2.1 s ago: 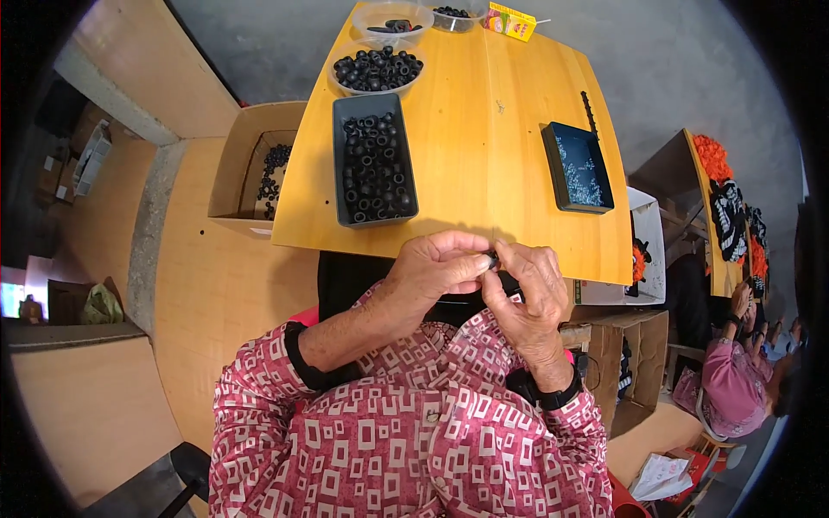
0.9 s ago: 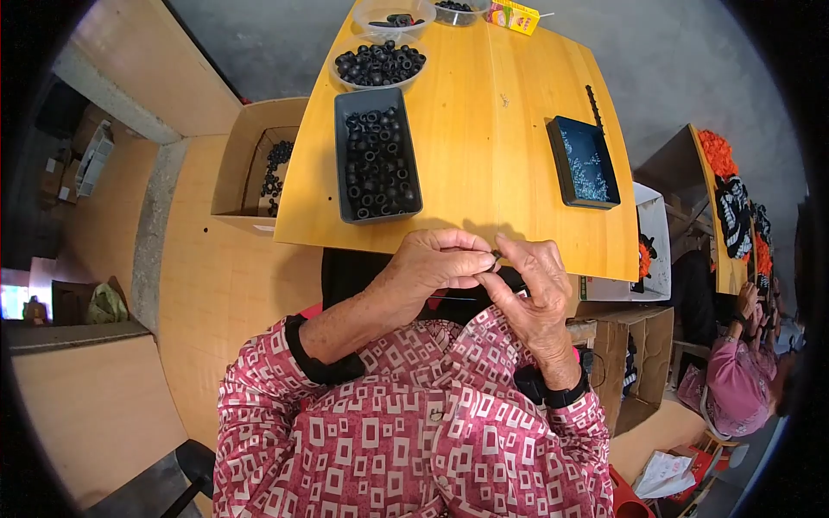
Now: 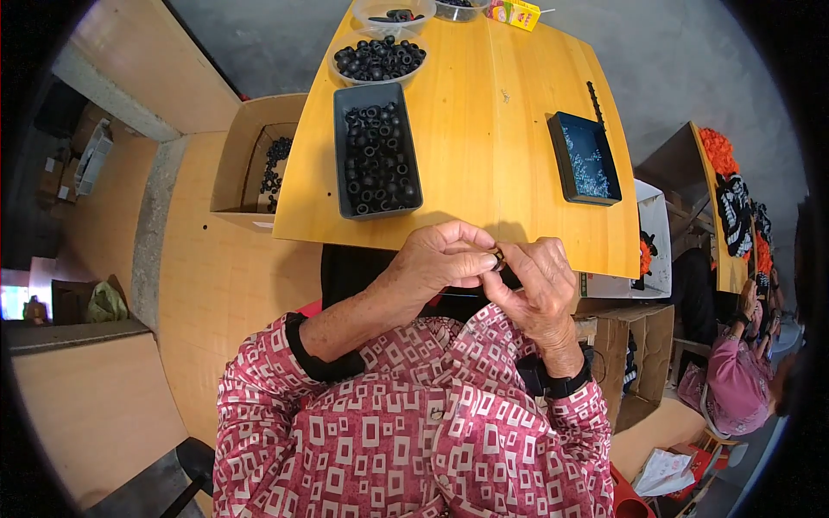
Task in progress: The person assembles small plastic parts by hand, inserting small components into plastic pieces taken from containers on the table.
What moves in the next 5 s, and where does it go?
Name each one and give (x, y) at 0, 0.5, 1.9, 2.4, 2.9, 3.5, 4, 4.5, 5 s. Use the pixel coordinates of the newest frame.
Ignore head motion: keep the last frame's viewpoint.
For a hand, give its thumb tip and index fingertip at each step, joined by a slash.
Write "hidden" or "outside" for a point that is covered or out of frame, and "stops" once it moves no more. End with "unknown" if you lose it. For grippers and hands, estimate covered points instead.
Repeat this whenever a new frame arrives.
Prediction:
round black plastic piece: (497, 259) (477, 259) (511, 244) (503, 248) (503, 256) stops
left hand: (491, 257)/(493, 247) (491, 208)/(513, 215) (502, 253)/(510, 240) (493, 252)/(500, 243) (494, 258)/(502, 255) (486, 268)/(494, 253) (488, 265)/(496, 257) (487, 265)/(497, 257) (486, 259)/(498, 249)
right hand: (493, 262)/(504, 245) (474, 259)/(487, 246) (504, 250)/(518, 226) (506, 258)/(516, 232) (512, 266)/(518, 243) (511, 274)/(515, 250) (513, 270)/(519, 255) (514, 266)/(518, 249) (506, 265)/(508, 242)

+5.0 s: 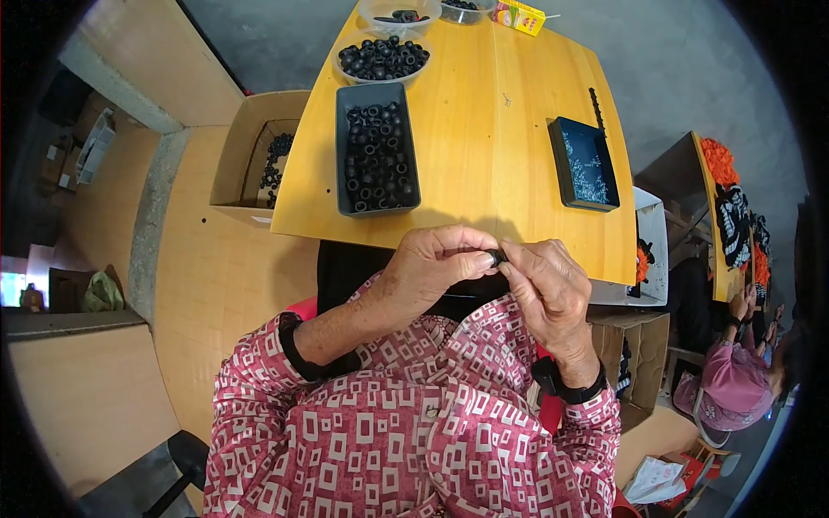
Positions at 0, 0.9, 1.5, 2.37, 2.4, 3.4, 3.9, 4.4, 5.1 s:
round black plastic piece: (496, 258) (494, 262) (497, 260) (496, 253) (496, 253) (496, 258) (492, 258) (488, 256) (471, 256)
left hand: (485, 260)/(497, 251) (485, 265)/(495, 253) (488, 268)/(494, 253) (488, 254)/(494, 248) (488, 254)/(494, 247) (489, 253)/(494, 239) (486, 254)/(486, 232) (478, 247)/(479, 227) (489, 197)/(521, 228)
right hand: (505, 267)/(507, 244) (509, 270)/(508, 244) (509, 269)/(512, 253) (491, 274)/(511, 227) (490, 274)/(510, 226) (492, 267)/(509, 241) (485, 267)/(504, 245) (482, 263)/(501, 248) (465, 262)/(476, 242)

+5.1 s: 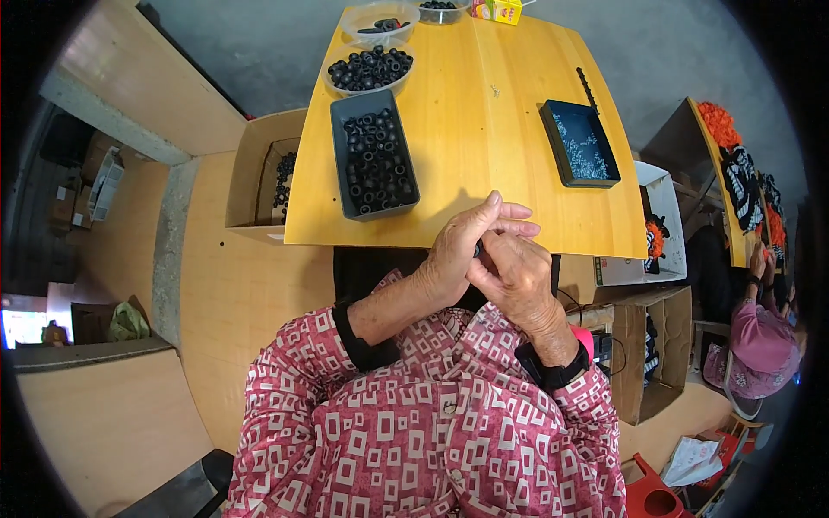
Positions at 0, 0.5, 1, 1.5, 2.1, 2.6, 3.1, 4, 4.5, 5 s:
round black plastic piece: (478, 250) (494, 246) (527, 233) (523, 230) (312, 129) hidden hidden hidden hidden hidden
round black plastic piece: hidden hidden hidden hidden hidden hidden hidden (486, 228) (509, 231) (496, 234)
left hand: (488, 190)/(525, 217) (482, 180)/(529, 205) (492, 203)/(511, 207) (505, 226)/(515, 216) (303, 144)/(300, 117) (355, 137)/(354, 121) (388, 139)/(387, 130) (474, 225)/(479, 220) (499, 230)/(505, 220) (491, 229)/(498, 223)
right hand: (473, 256)/(481, 236) (487, 246)/(495, 238) (518, 231)/(532, 222) (518, 232)/(530, 214) (513, 233)/(510, 212) (509, 240)/(505, 224) (503, 243)/(501, 226) (483, 241)/(491, 212) (511, 246)/(521, 224) (502, 246)/(510, 229)

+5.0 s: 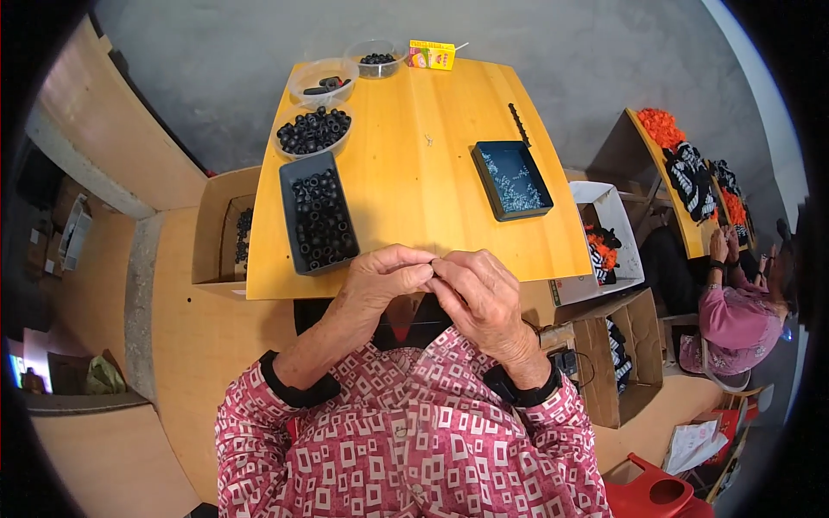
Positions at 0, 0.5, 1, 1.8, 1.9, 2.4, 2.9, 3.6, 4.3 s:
round black plastic piece: (431, 272) (435, 273) (435, 273) (438, 283) (440, 285) (440, 289) (433, 283) (428, 299) (451, 314)
left hand: (425, 268)/(434, 262) (426, 266)/(430, 259) (426, 270)/(434, 269) (428, 287)/(441, 277) (429, 290)/(441, 279) (432, 296)/(442, 280) (430, 293)/(439, 279) (420, 300)/(431, 289) (440, 325)/(454, 306)
right hand: (438, 282)/(441, 266) (454, 272)/(447, 255) (519, 171)/(516, 166) (467, 274)/(464, 265) (461, 288)/(461, 277) (453, 293)/(454, 283) (449, 296)/(447, 284) (442, 299)/(440, 286) (355, 220)/(350, 211)

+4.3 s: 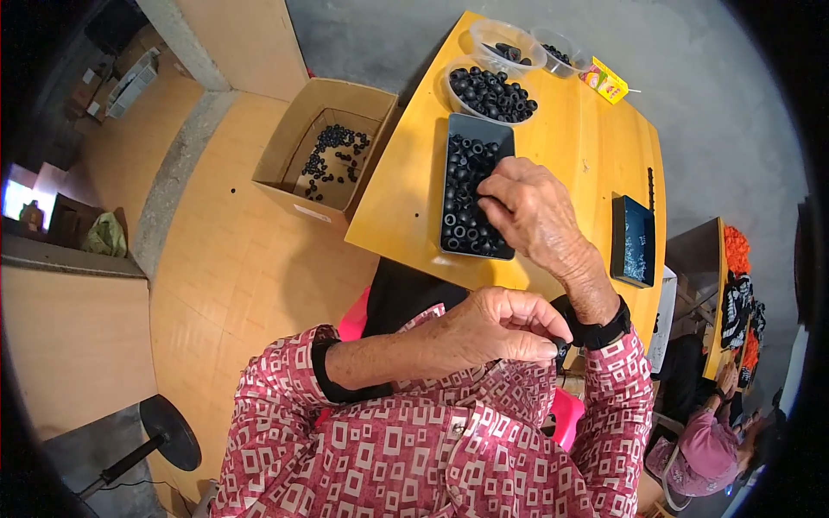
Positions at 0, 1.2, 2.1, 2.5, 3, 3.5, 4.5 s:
round black plastic piece: (560, 347) (533, 283) (526, 284) (527, 293) (532, 306) (536, 313) (536, 313)
small black plastic insert: hidden (562, 255) (555, 283) (539, 297) (542, 309) (553, 315) (548, 316)
left hand: (548, 354)/(563, 340) (520, 287)/(529, 274) (520, 287)/(526, 277) (518, 295)/(526, 284) (523, 309)/(530, 299) (532, 311)/(538, 306) (532, 312)/(535, 306)
right hand: (491, 204)/(490, 192) (567, 260)/(571, 255) (557, 292)/(560, 282) (543, 305)/(551, 294) (547, 317)/(553, 305) (549, 325)/(557, 309) (546, 326)/(552, 310)

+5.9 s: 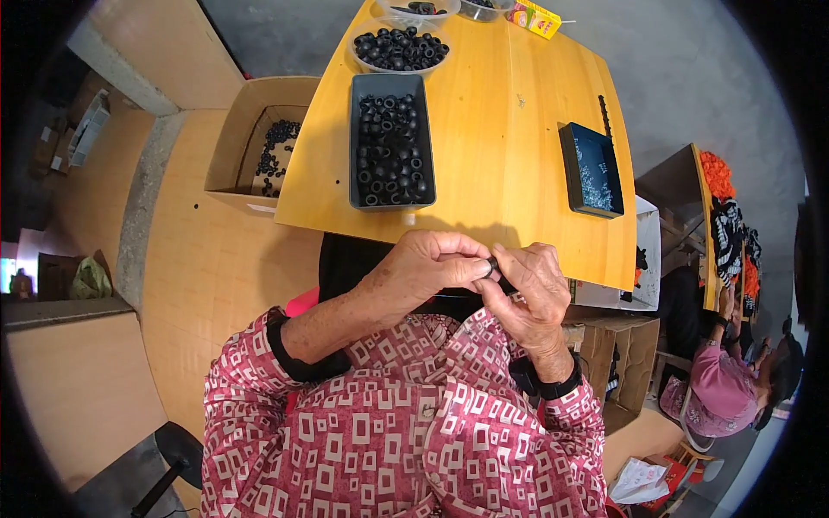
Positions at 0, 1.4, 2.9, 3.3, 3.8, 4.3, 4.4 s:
round black plastic piece: (492, 265) (476, 257) (471, 251) (473, 252) (474, 253) (476, 255) (488, 250)
left hand: (482, 265)/(488, 263) (469, 242)/(477, 252) (465, 237)/(471, 238) (478, 213)/(487, 217) (500, 208)/(519, 233) (486, 196)/(516, 215) (470, 183)/(501, 202)
right hand: (481, 277)/(495, 249) (475, 263)/(495, 237) (470, 256)/(487, 245) (464, 254)/(481, 245) (463, 255)/(481, 254) (471, 255)/(484, 250) (484, 250)/(496, 245)

